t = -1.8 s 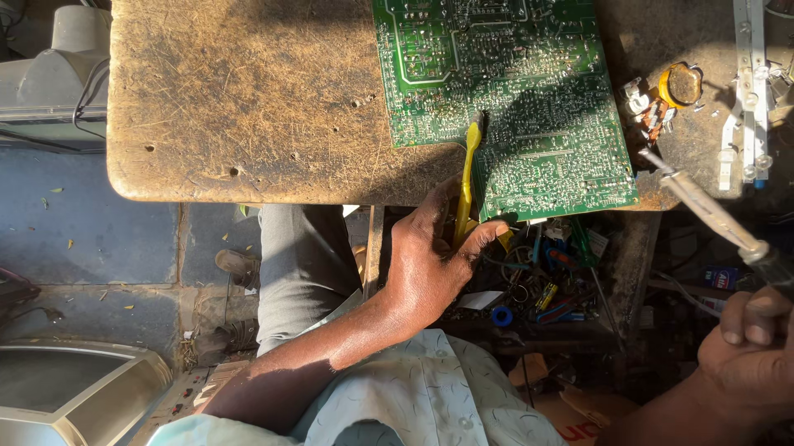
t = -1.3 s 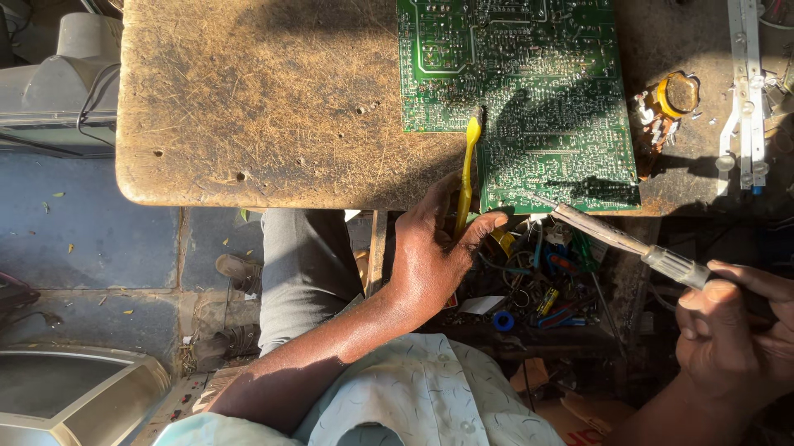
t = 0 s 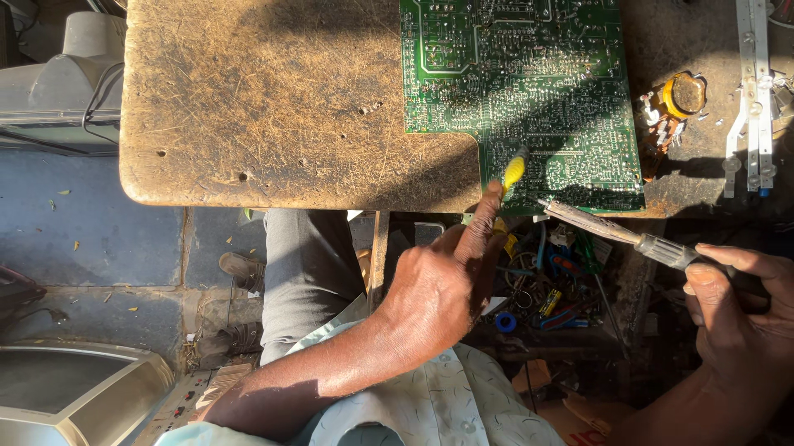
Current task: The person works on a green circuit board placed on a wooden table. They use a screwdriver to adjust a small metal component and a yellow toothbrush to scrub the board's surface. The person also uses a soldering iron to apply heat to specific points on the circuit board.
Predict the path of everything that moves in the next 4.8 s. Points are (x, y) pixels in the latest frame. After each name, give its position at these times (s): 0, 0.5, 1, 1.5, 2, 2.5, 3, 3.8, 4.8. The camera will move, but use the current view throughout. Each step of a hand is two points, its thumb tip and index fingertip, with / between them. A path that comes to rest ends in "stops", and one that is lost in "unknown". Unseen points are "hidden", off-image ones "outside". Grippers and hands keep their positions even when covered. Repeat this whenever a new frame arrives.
green circuit board: (517, 69) (509, 86) (523, 109) (515, 123) (519, 122) (522, 120) (524, 120) (533, 100) (535, 102)
yellow toothbrush: (500, 196) (516, 243) (513, 322) (441, 213) (458, 222) (458, 218) (462, 217) (457, 198) (511, 271)
soldering iron: (653, 245) (777, 161) (773, 239) (734, 268) (698, 294) (633, 302) (619, 295) (613, 276) (688, 279)
left hand: (479, 270)/(483, 184) (468, 302)/(503, 215) (477, 340)/(502, 320) (473, 254)/(452, 216) (494, 262)/(465, 227) (492, 261)/(468, 232) (488, 261)/(472, 223) (487, 237)/(468, 214) (470, 318)/(503, 238)
right hand: (695, 265)/(710, 251) outside/(771, 330) outside/(756, 335) outside/(771, 357) (766, 335)/(731, 328) (685, 328)/(684, 327) (660, 317)/(661, 312) (649, 295)/(660, 288) (711, 323)/(690, 315)

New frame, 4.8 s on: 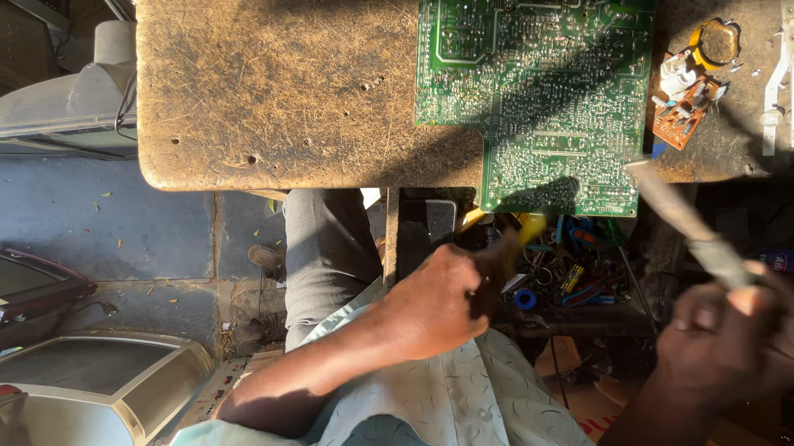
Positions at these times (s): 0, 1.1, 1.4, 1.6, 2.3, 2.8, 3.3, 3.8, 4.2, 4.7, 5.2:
green circuit board: (531, 68) (540, 88) (546, 80) (546, 79) (544, 80) (541, 87) (541, 87) (541, 87) (541, 87) (544, 90) (546, 93)
yellow toothbrush: (514, 245) (480, 189) (471, 188) (470, 186) (480, 189) (485, 190) (510, 209) (520, 216) (473, 203) (474, 185) (476, 188)
soldering iron: (707, 248) (699, 266) (647, 270) (639, 269) (632, 263) (630, 258) (627, 259) (759, 268) (724, 277) (652, 280) (634, 277)
left hand: (474, 295)/(505, 212) (508, 236)/(453, 153) (505, 232)/(443, 154) (503, 230)/(443, 155) (503, 229)/(459, 159) (485, 236)/(471, 166) (472, 283)/(493, 205) (483, 310)/(507, 268) (500, 255)/(485, 188) (505, 235)/(475, 171) (506, 233)/(479, 182)
right hand: (733, 292)/(711, 286) (761, 302)/(745, 290) (708, 294)/(695, 298) (698, 293)/(688, 293) (674, 281)/(684, 274) (669, 276)/(678, 269) (670, 279)/(672, 276) outside/(748, 349) (773, 316)/(757, 306) (710, 308)/(699, 308) (688, 299)/(680, 300)

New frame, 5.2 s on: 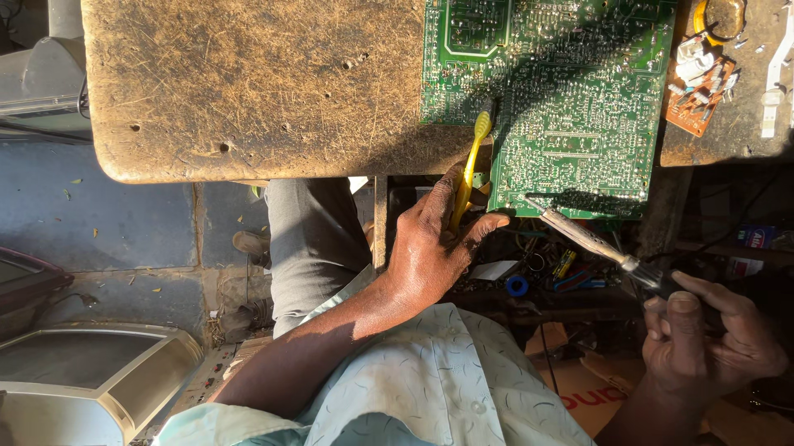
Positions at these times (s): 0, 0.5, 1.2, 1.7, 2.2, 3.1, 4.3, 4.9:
green circuit board: (542, 71) (544, 67) (544, 87) (544, 87) (544, 87) (544, 87) (544, 87) (535, 94)
yellow toothbrush: (468, 176) (468, 176) (507, 202) (528, 265) (474, 204) (461, 197) (281, 20) (298, 57)
soldering iron: (630, 264) (629, 260) (623, 260) (751, 265) (748, 270) (728, 273) (718, 271) (723, 287)
left hand: (500, 222)/(471, 169) (498, 221)/(468, 161) (470, 275)/(492, 205) (475, 300)/(509, 258) (466, 243)/(474, 214) (463, 234)/(455, 188) (253, 29)/outside (483, 228)/(499, 215)
right hand: (684, 286)/(677, 287) (673, 280)/(674, 278) (666, 279)/(668, 280) (784, 322)/(749, 320) (772, 320)/(758, 311) (774, 312)/(769, 300) (775, 318)/(769, 308) (777, 326)/(761, 323)

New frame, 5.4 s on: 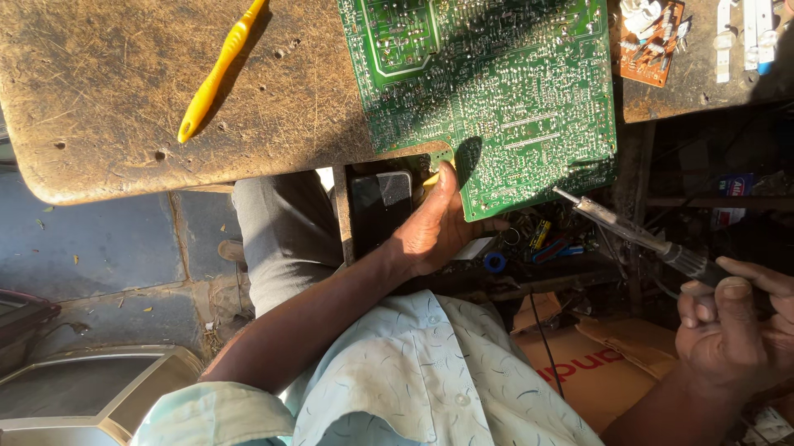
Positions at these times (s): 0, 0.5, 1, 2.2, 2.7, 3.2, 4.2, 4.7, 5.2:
soldering iron: (670, 253) (654, 248) (651, 238) (638, 248) (635, 248) (634, 249) (634, 250) (631, 251) (627, 247)
left hand: (444, 165)/(500, 155) (448, 144)/(503, 143) (438, 152)/(468, 134) (429, 150)/(459, 132) (434, 146)/(479, 135) (448, 140)/(500, 138) (447, 144)/(478, 127) (442, 142)/(469, 128) (452, 156)/(453, 125)
right hand: (733, 274)/(724, 277) (711, 266)/(709, 265) (702, 253)/(709, 252) (684, 267)/(682, 268) (681, 264)/(680, 265) stops

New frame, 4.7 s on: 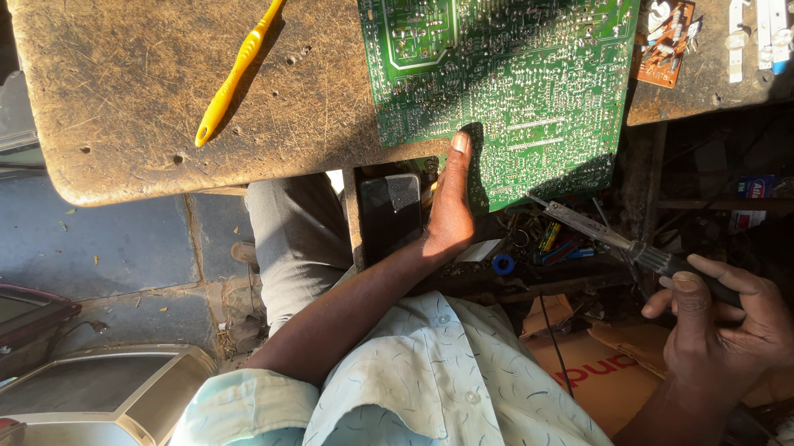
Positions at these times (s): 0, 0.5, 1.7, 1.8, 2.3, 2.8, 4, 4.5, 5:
green circuit board: (496, 71) (495, 67) (470, 79) (467, 85) (461, 75) (473, 62) (480, 77) (487, 92) (466, 39)
soldering iron: (640, 253) (636, 250) (746, 211) (760, 197) (762, 151) (728, 213) (606, 241) (711, 234) (708, 230)
left hand: (451, 143)/(478, 130) (460, 157)/(461, 127) (436, 155)/(457, 138) (433, 157)/(465, 141) (422, 155)/(467, 139) (422, 145)/(467, 129) (461, 171)/(461, 175) (495, 146)/(495, 175) (478, 125)/(450, 174)
right hand: (685, 266)/(692, 267) (687, 267)/(692, 268) (788, 253)/(775, 249) outside (779, 208)/outside (770, 247)/(760, 235) (672, 254)/(664, 254) (771, 260)/(756, 268) (768, 260)/(757, 262)

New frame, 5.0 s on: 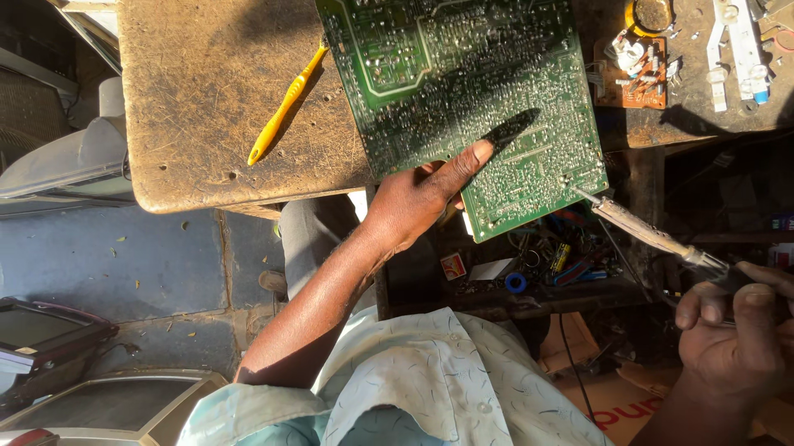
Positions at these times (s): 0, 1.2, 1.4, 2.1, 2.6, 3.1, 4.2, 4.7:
green circuit board: (469, 89) (452, 111) (451, 103) (448, 105) (450, 102) (454, 103) (456, 101) (462, 94)
soldering iron: (695, 256) (630, 230) (621, 229) (600, 223) (614, 203) (607, 200) (556, 206) (548, 206)
left hand: (479, 158)/(456, 201) (471, 250)/(407, 174) (459, 239)/(434, 206) (447, 246)/(450, 210) (437, 237)/(452, 209) (437, 238)/(449, 209) (491, 248)/(412, 199) (471, 222)/(418, 207)
right hand: (751, 286)/(741, 287) (700, 240)/(684, 248) (690, 238)/(670, 248) (660, 225)/(650, 230) (670, 207)/(665, 208) (661, 199)/(660, 186) (601, 210)/(602, 191) (590, 207)/(594, 190)

